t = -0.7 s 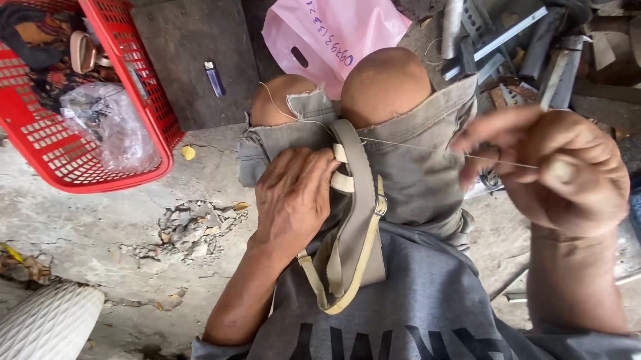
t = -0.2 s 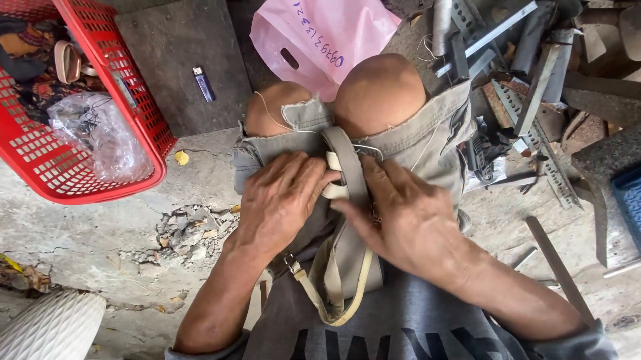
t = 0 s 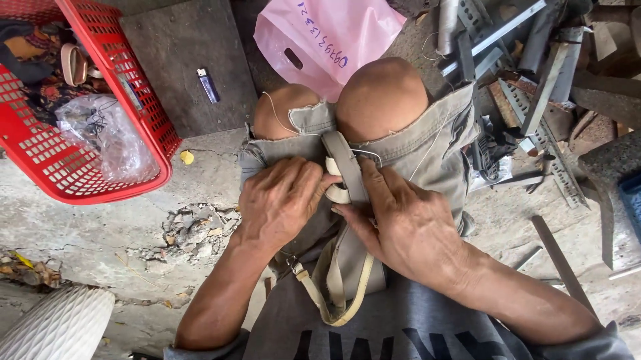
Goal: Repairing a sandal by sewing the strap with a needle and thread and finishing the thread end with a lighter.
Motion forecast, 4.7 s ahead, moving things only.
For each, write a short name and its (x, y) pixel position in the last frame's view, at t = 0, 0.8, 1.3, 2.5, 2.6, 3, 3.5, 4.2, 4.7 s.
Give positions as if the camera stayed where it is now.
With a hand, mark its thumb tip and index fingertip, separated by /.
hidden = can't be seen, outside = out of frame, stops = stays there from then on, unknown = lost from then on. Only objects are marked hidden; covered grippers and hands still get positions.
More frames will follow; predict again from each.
beige strappy sandal: (350, 228) (350, 227) (351, 227) (350, 223) (348, 223) (348, 220) (350, 222) (350, 253) (358, 234)
white sewing thread: (371, 153) (371, 153) (371, 153) (366, 158) (368, 163) (313, 176) (310, 187) (321, 181) (356, 178)
sewing awl needle: hidden hidden hidden hidden hidden hidden (257, 228) (285, 203) hidden
left hand: (340, 174)/(316, 181) (306, 176)/(327, 164) (322, 173)/(329, 159) (343, 175)/(328, 162) (345, 174)/(319, 174) (344, 178)/(291, 197) (289, 237)/(246, 250) (309, 200)/(287, 213) (325, 159)/(332, 134)
right hand: (339, 207)/(363, 158) (336, 207)/(364, 155) (345, 206)/(365, 162) (384, 179)/(366, 139) (383, 178)/(358, 142) (391, 167)/(347, 145) (390, 166)/(369, 129) (322, 212)/(325, 191) (369, 208)/(358, 200)

